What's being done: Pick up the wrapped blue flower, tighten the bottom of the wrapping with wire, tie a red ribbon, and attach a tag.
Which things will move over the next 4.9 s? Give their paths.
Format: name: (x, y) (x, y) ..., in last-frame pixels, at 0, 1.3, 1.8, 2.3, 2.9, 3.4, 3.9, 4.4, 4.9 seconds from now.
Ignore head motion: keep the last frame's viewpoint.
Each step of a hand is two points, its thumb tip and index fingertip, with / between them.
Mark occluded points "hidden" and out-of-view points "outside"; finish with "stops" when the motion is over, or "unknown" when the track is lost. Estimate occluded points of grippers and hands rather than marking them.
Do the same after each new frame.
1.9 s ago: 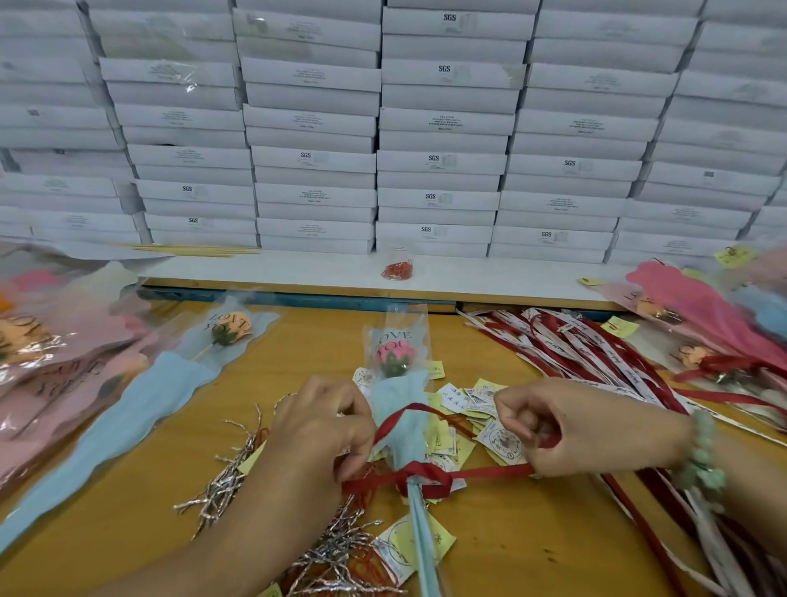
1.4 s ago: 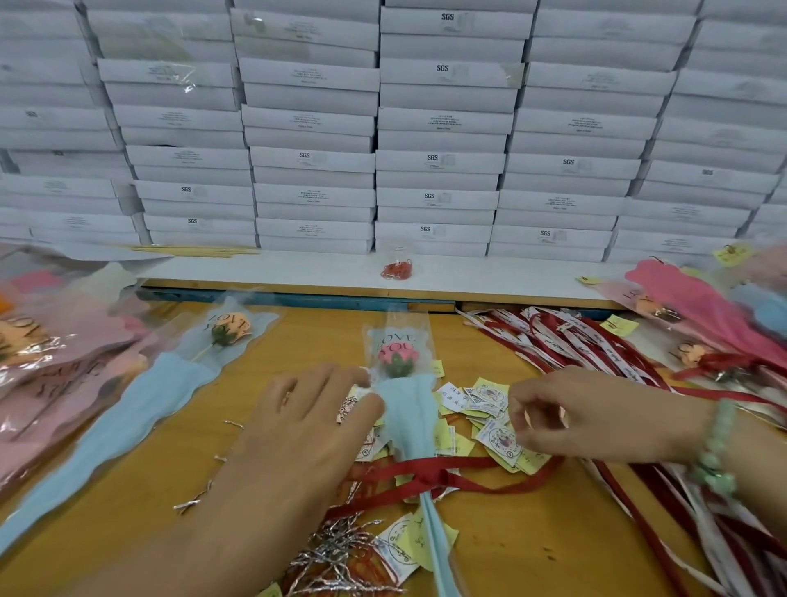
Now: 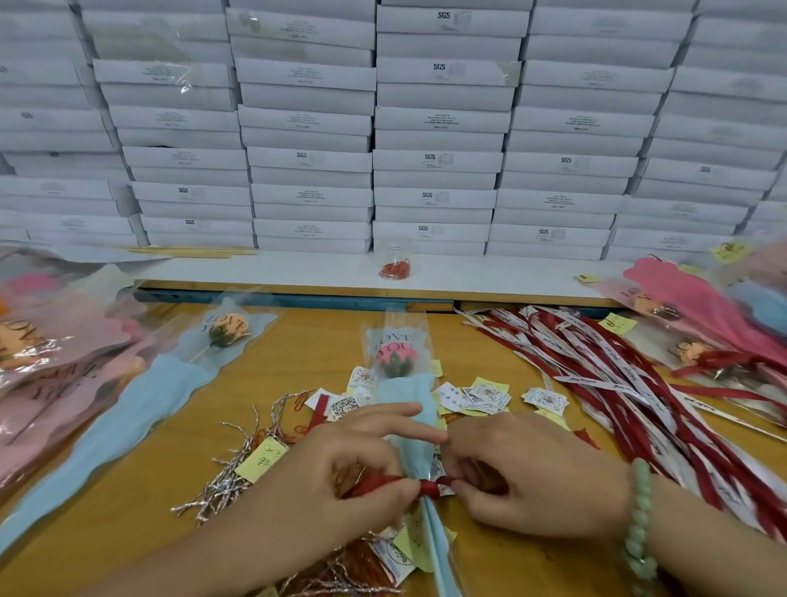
pink rose in blue wrapping: (412, 433) (398, 424) (397, 425) (395, 423) (397, 419) (398, 421) (406, 420) (411, 422) (415, 421)
red ribbon: (427, 487) (413, 451) (404, 453) (404, 461) (400, 458) (410, 477) (420, 472) stops
left hand: (423, 483)/(399, 534) (422, 457)/(418, 496) (426, 457)/(413, 501) (410, 440)/(403, 500) (408, 461)/(407, 449) (422, 484)/(419, 468) (416, 483)/(424, 478) (400, 472)/(423, 478) (399, 470)/(421, 470)
right hand: (451, 482)/(461, 482) (436, 415)/(414, 413) (415, 466)/(417, 448) (415, 457)/(417, 461) (414, 471)/(422, 479) (404, 480)/(409, 445) (422, 460)/(413, 445) (414, 468)/(408, 467) (417, 454)/(425, 460)

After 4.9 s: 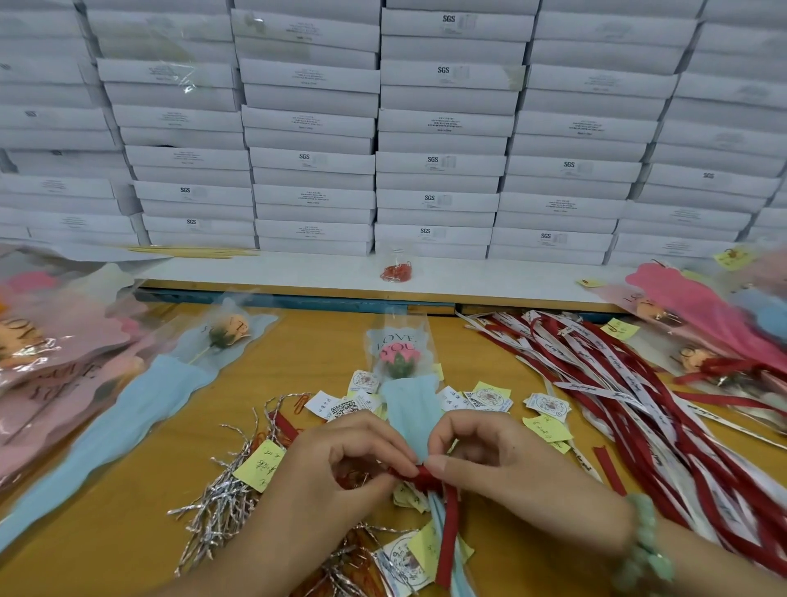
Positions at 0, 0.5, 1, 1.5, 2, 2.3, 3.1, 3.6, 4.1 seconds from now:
pink rose in blue wrapping: (417, 426) (433, 425) (435, 426) (426, 430) (415, 431) (417, 445) (419, 459) stops
red ribbon: (428, 478) (451, 468) (456, 472) (442, 480) (422, 484) (417, 553) stops
yellow paper tag: hidden hidden hidden hidden hidden hidden hidden (500, 371) (469, 356)
left hand: (400, 476)/(422, 476) (412, 485)/(423, 494) (394, 490)/(417, 492) (407, 484)/(412, 475) (405, 461)/(433, 464) (403, 464)/(437, 465) (400, 473)/(428, 494) (400, 472)/(430, 491) (400, 480)/(429, 505)
right hand: (419, 460)/(426, 466) (471, 443)/(476, 454) (483, 440)/(496, 460) (443, 435)/(480, 458) (421, 469)/(438, 454) (460, 422)/(455, 427) (483, 409)/(479, 387) (513, 371)/(507, 371) (478, 359)/(479, 345)

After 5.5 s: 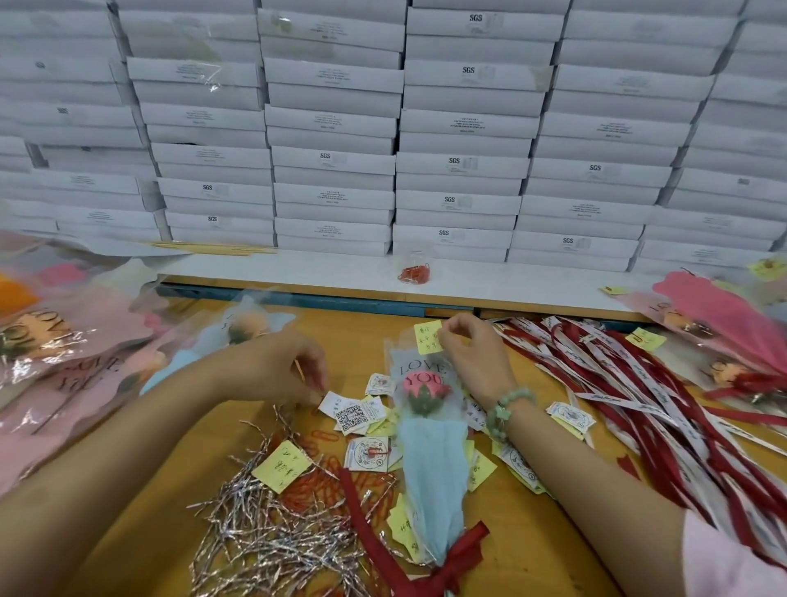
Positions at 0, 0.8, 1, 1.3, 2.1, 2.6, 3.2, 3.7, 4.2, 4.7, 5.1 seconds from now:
pink rose in blue wrapping: (434, 486) (434, 486) (434, 486) (434, 486) (434, 486) (434, 486) (436, 492) (436, 526) (434, 538) stops
yellow paper tag: (429, 337) (426, 340) (426, 340) (422, 328) (406, 347) (408, 352) (414, 346) (415, 346) (419, 361) (419, 363) (420, 356)
red paper clip: hidden hidden hidden (380, 325) (414, 327) (441, 333) (444, 330) (446, 327) (445, 330) (438, 338) (440, 331)
left hand: (320, 400)/(327, 395) (326, 418)/(339, 430) (329, 407)/(341, 423) (383, 314)/(391, 312) (413, 327)/(414, 324) (406, 339)/(399, 341) (408, 330)/(406, 347) (409, 330)/(404, 342) (414, 353)/(417, 348) (413, 346)/(411, 353) (413, 342)/(414, 346)
right hand: (440, 327)/(437, 332) (438, 330)/(435, 337) (438, 330)/(436, 338) (432, 322)/(432, 326) (407, 331)/(417, 321) (447, 328)/(439, 329) (450, 322)/(443, 323) (453, 320)/(445, 321) (450, 322)/(444, 322) stops

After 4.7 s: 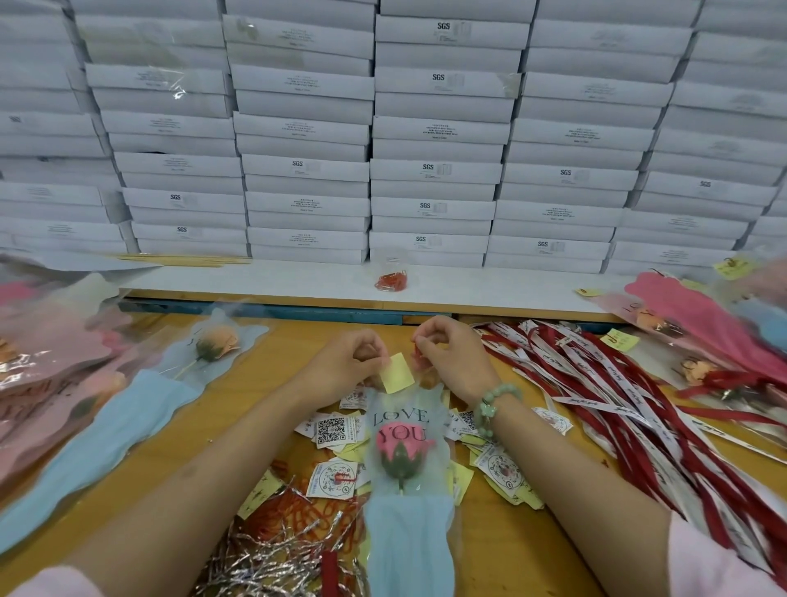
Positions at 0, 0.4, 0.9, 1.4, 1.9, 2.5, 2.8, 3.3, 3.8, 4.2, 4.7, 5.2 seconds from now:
red paper clip: (414, 346) (416, 339) (416, 340) (415, 342) (413, 343) (407, 346) (404, 346) (402, 345) (408, 328) (408, 345) (409, 334) (406, 346)
left hand: (389, 356)/(387, 363) (388, 352)/(389, 355) (386, 356)/(395, 352) (393, 367)/(397, 362) (395, 369)/(400, 362) (397, 361)/(401, 357) (399, 358)/(398, 353) stops
right hand: (422, 336)/(415, 337) (422, 330)/(417, 332) (422, 333)/(416, 335) (420, 332)/(413, 336) (417, 333)/(413, 336) (408, 336)/(410, 335) (405, 335)/(407, 337) (402, 336)/(403, 337) (410, 326)/(413, 330) (406, 344)/(415, 326) (405, 330)/(418, 317) (403, 333)/(411, 325)

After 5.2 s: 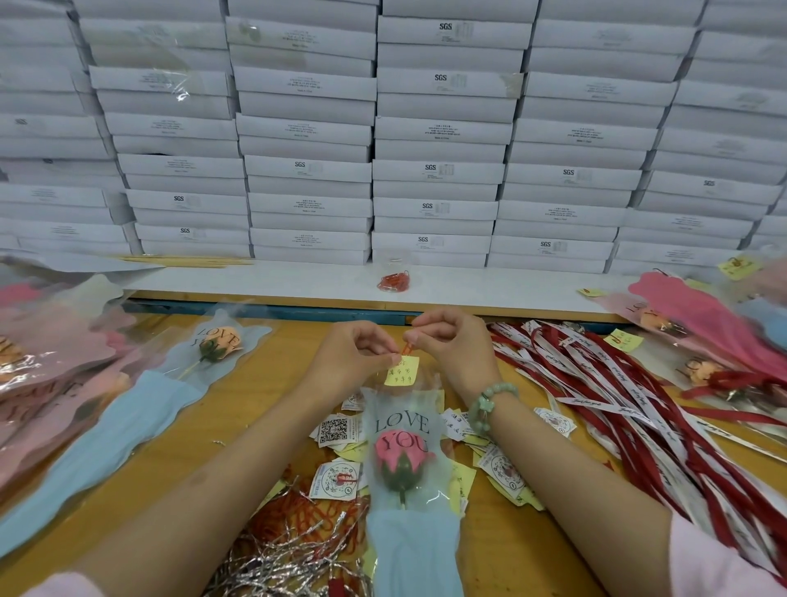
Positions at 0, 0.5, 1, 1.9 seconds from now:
pink rose in blue wrapping: (414, 572) (413, 573) (412, 566) (409, 534)
yellow paper tag: (402, 370) (401, 371) (394, 367) (383, 331)
red paper clip: (408, 347) (404, 355) (396, 359) (384, 324)
left hand: (403, 358)/(399, 351) (399, 359)/(396, 350) (393, 354)/(388, 343) (376, 316)/(377, 307)
right hand: (406, 334)/(414, 326) (400, 340)/(408, 333) (399, 340)/(399, 340) (393, 352)/(390, 376)

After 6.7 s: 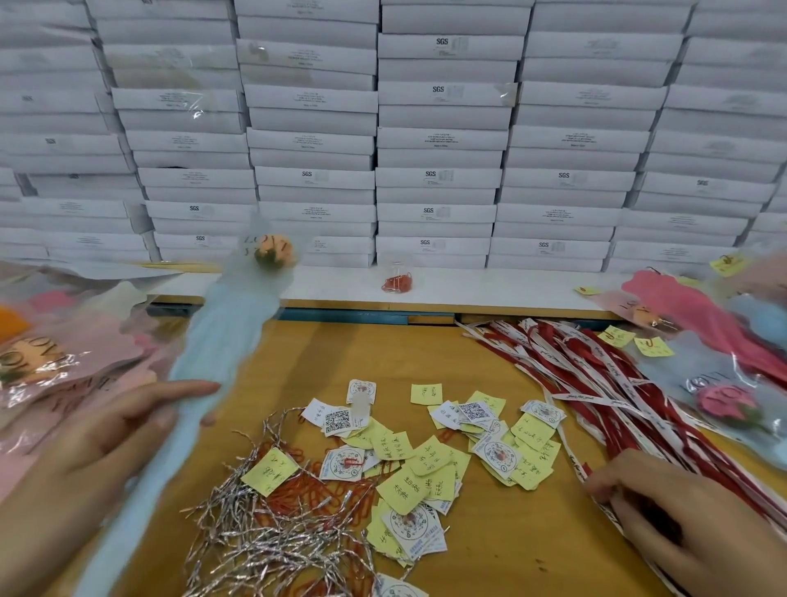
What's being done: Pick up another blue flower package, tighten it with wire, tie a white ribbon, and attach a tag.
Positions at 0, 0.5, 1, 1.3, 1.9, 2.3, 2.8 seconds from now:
orange rose in blue wrapping: hidden (402, 401) (408, 396) (395, 402) (402, 421) (397, 410) (400, 425)
right hand: (617, 522)/(583, 504) (606, 508)/(584, 512) (428, 414)/(412, 430) (404, 426)/(403, 430) (402, 439)/(407, 439) (416, 432)/(398, 424) (401, 445)/(395, 439)

